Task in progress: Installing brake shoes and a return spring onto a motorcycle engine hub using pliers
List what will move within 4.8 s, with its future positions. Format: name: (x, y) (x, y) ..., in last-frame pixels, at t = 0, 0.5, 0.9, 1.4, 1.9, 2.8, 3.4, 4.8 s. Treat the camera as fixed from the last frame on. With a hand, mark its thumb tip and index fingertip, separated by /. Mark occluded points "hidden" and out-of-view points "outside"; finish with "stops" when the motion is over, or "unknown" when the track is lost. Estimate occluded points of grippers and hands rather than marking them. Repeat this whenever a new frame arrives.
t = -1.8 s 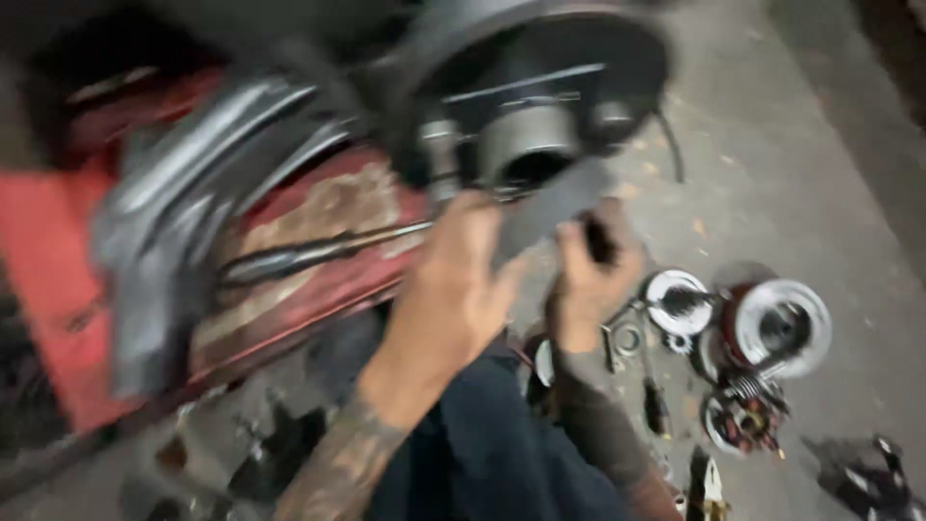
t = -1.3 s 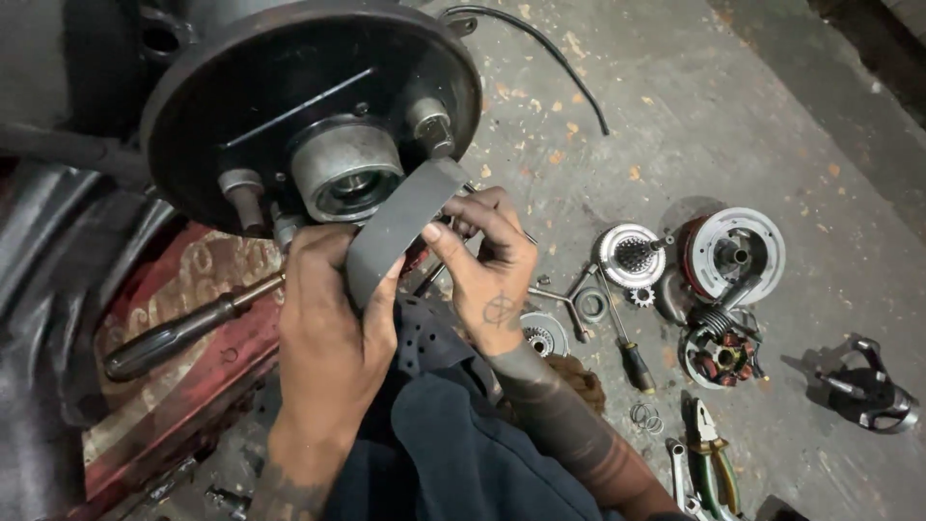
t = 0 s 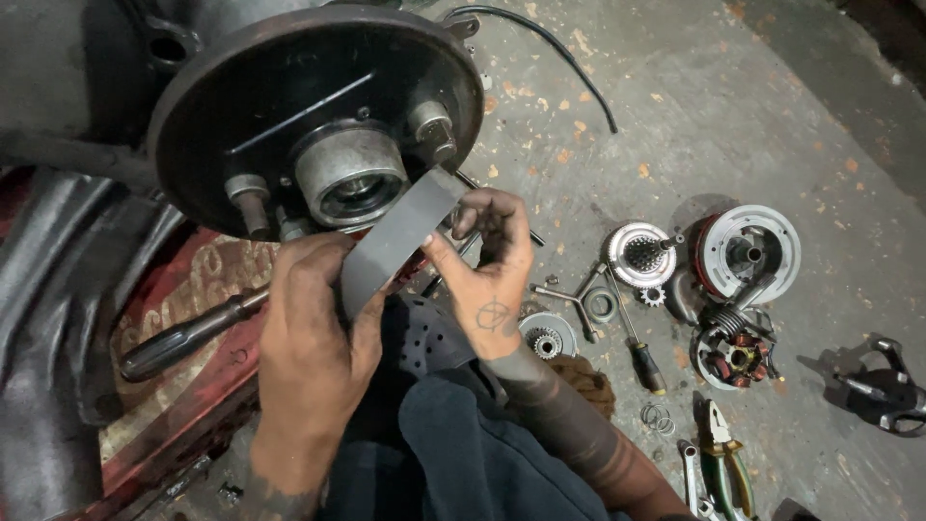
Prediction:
curved grey brake shoes with spring: (399, 236) (402, 238) (391, 237) (391, 236) (454, 246) (454, 239) (449, 229) (371, 200)
left hand: (381, 293)/(350, 244) (377, 305)/(347, 249) (372, 285)/(330, 262) (369, 280)/(322, 266) (392, 295)/(389, 303) (438, 301)/(415, 248) (425, 289)/(415, 252) (356, 264)/(330, 223)
right hand: (423, 239)/(465, 199) (429, 233)/(462, 191) (435, 225)/(467, 181) (437, 213)/(468, 157) (443, 210)/(463, 165) (439, 219)/(462, 157) (437, 218)/(458, 161) (441, 210)/(469, 162)

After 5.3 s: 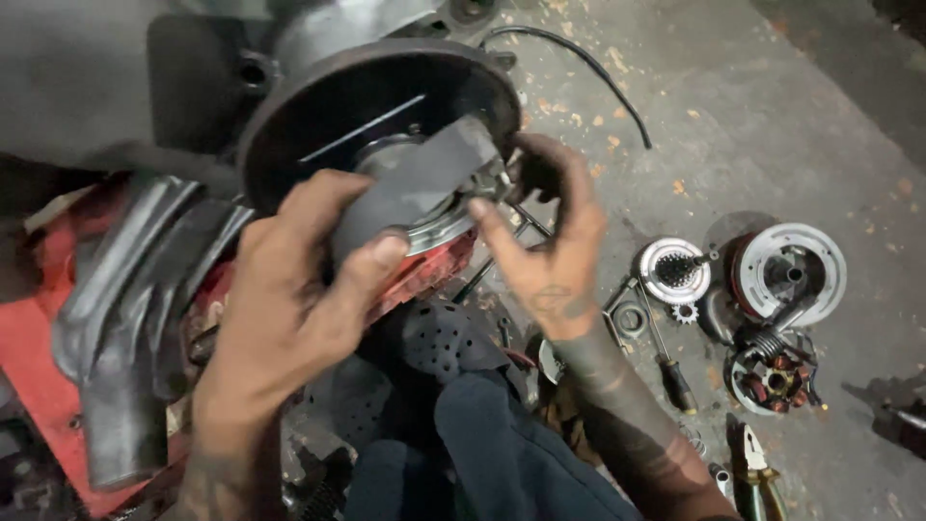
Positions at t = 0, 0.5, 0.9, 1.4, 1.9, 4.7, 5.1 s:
curved grey brake shoes with spring: (415, 187) (338, 229) (306, 231) (312, 245) (312, 218) (313, 220) (301, 223)
left hand: (390, 246)/(387, 200) (363, 274)/(344, 196) (311, 275)/(283, 205) (328, 294)/(155, 248) (310, 283)/(169, 225) (372, 239)/(201, 218) (358, 244)/(193, 220)
right hand: (471, 202)/(515, 137) (370, 263)/(292, 178) (351, 286)/(260, 186) (343, 261)/(318, 194) (347, 219)/(341, 151) unknown

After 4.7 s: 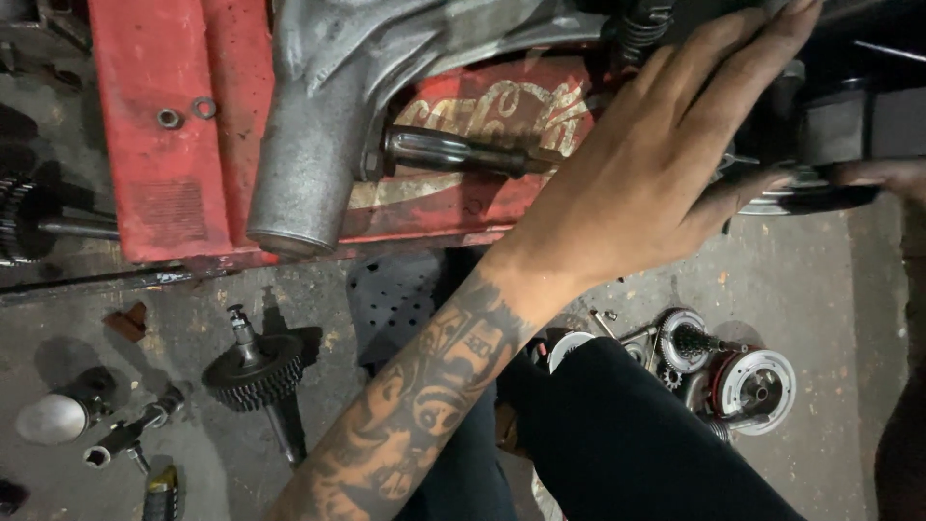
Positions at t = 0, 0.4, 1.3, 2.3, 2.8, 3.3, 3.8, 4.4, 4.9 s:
curved grey brake shoes with spring: (868, 130) (861, 124) (858, 112) outside outside outside outside (896, 144) (869, 133)
left hand: (785, 179)/(800, 31) (773, 173)/(789, 24) (782, 158)/(784, 26) (845, 184)/outside (883, 179)/outside (811, 191)/(888, 48) (820, 181)/(865, 48) (791, 220)/(849, 70) (752, 209)/(834, 65)

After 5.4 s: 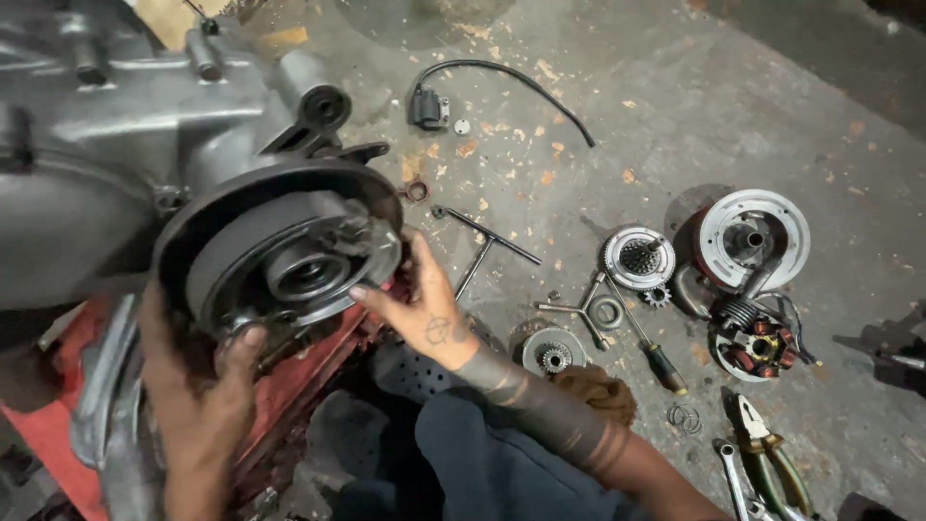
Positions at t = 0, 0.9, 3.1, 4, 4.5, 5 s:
curved grey brake shoes with spring: (278, 236) (272, 202) hidden (288, 207) stops
pliers with green and yellow handles: (761, 441) hidden (739, 417) (438, 398) (376, 398) (298, 398)
left hand: (253, 340)/(165, 273) (217, 326)/(229, 316) unknown
right hand: (356, 299)/(379, 228) (581, 230)/(593, 198) (762, 473)/(789, 441) (466, 431)/(438, 368) (410, 420)/(391, 363) (332, 413)/(321, 359)

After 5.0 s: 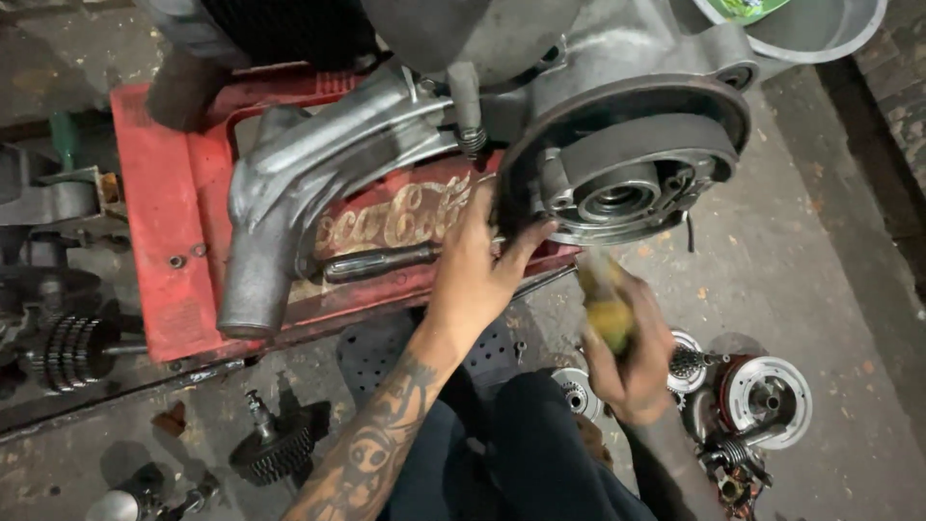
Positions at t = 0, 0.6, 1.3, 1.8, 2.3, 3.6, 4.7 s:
pliers with green and yellow handles: (606, 307) (585, 285) (542, 318) (521, 320) (509, 276) (504, 308) (520, 291)
left hand: (545, 229)/(511, 192) (543, 238)/(521, 192) (615, 194)/(602, 89) (666, 149)/(632, 101) (661, 120)/(628, 102) (649, 164)/(643, 103) (572, 231)/(584, 100)
right hand: (584, 335)/(608, 285) (574, 320)/(595, 266) (496, 395)/(473, 338) (461, 386)/(491, 275) (452, 358)/(478, 274) (457, 362)/(459, 306) (482, 363)/(492, 299)

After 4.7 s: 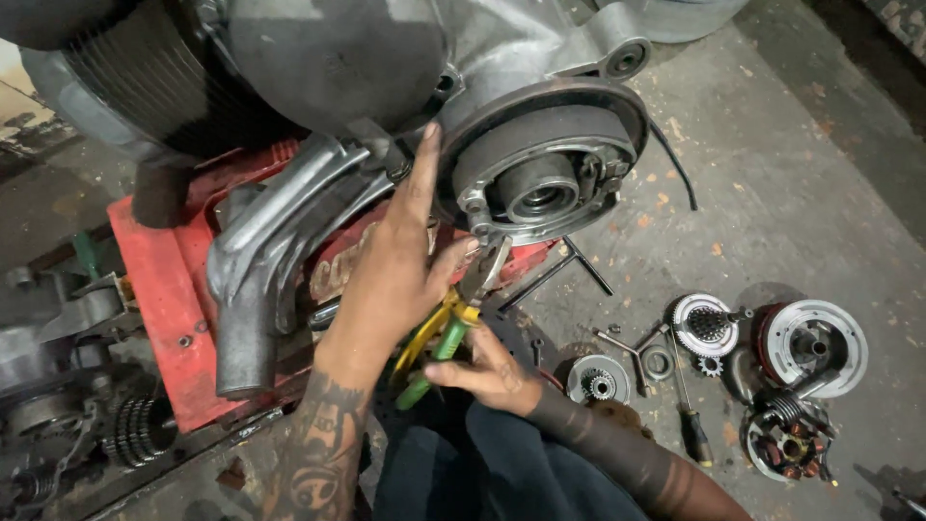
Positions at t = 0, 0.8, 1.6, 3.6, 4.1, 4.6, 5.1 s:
pliers with green and yellow handles: (459, 311) (658, 340) (638, 287) (634, 284) (634, 284) (581, 244) (610, 263)
left hand: (469, 252)/(428, 139) (349, 331)/(338, 291) (348, 348)/(356, 340) unknown
right hand: (436, 385)/(440, 322) (643, 372)/(655, 342) (609, 315)/(637, 288) outside (563, 366)/(569, 335) (590, 272)/(603, 251) (612, 284)/(616, 283)

